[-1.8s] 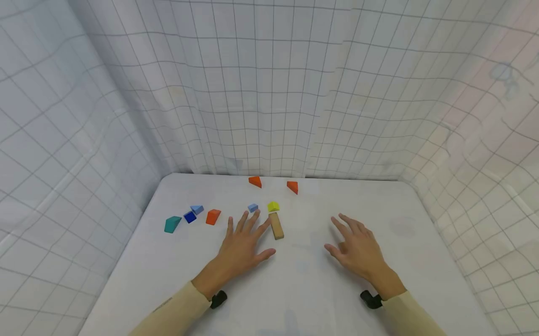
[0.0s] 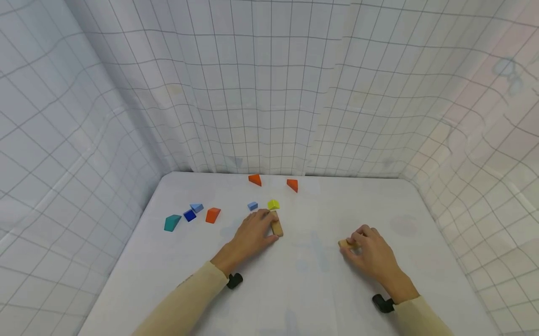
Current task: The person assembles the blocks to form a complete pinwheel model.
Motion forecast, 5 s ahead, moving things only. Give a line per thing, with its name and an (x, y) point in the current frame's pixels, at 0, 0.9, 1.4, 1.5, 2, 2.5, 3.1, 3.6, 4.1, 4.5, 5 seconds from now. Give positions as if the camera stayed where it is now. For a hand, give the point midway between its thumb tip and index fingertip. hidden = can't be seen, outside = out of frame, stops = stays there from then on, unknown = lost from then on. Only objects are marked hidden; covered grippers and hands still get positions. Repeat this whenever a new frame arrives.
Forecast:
rectangular wooden block: (276, 224) (281, 248) (281, 257) stops
left hand: (268, 230) (273, 251) (272, 262) (272, 263) stops

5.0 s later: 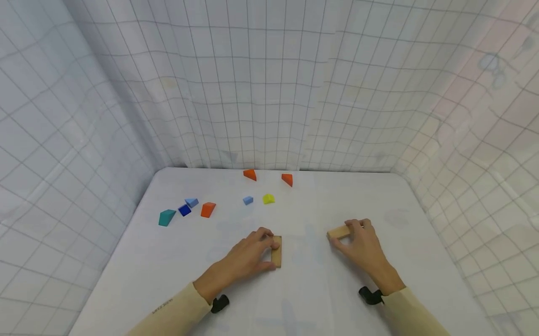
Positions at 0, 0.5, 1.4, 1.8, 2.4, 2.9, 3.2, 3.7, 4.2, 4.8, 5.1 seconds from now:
rectangular wooden block: (340, 232) (327, 228) (304, 223) (295, 224) (282, 223) (278, 224) stops
right hand: (331, 233) (318, 228) (295, 224) (286, 223) (274, 223) (270, 224) stops

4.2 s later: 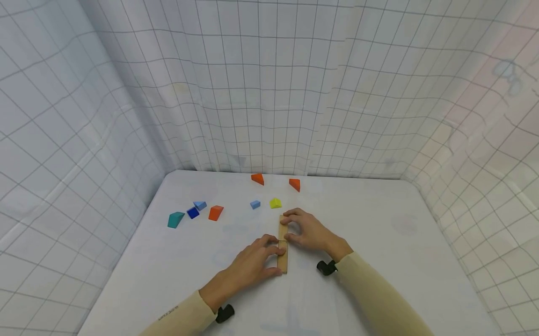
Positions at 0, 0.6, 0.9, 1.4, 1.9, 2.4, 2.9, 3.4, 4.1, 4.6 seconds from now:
yellow triangular block: (275, 203) (275, 203) (275, 203) (275, 203) (275, 203) (276, 204) (275, 203) (276, 203) (283, 200) (291, 202)
right hand: (275, 230) (275, 231) (275, 231) (275, 227) (272, 205) (268, 203) (267, 203) (268, 203) (275, 201) (281, 203)

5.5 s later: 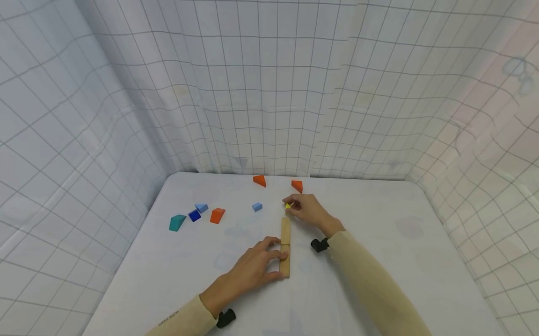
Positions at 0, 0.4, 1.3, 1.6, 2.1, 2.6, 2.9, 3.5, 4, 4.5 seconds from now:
right hand: (277, 207) (276, 206) (274, 210) (274, 210) (274, 211) (274, 210) (274, 211) (278, 205) (285, 193) (289, 189)

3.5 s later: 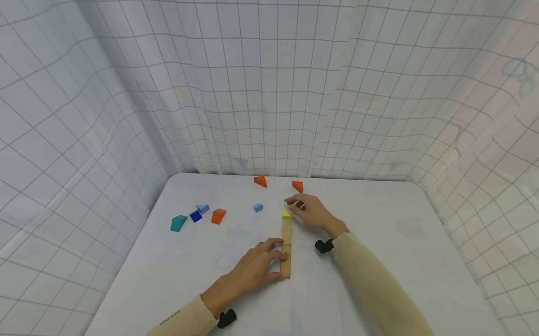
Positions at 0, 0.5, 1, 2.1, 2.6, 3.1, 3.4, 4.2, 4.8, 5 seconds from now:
orange-red triangular block: (298, 187) (298, 187) (298, 187) (298, 186) (299, 189) (299, 190) (298, 193) (298, 200) (298, 204) (297, 206)
right hand: (279, 205) (286, 194) (289, 189) (290, 188) (291, 189) (291, 191) (291, 192) (290, 200) stops

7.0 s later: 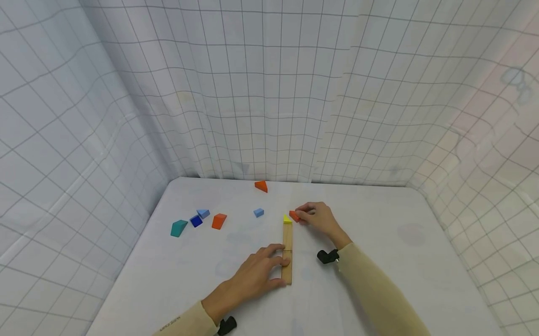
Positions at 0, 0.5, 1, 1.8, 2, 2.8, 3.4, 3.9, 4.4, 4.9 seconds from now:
right hand: (287, 212) (286, 213) (284, 214) (283, 214) (283, 214) (283, 214) (282, 215) (287, 213) (285, 243) (280, 257)

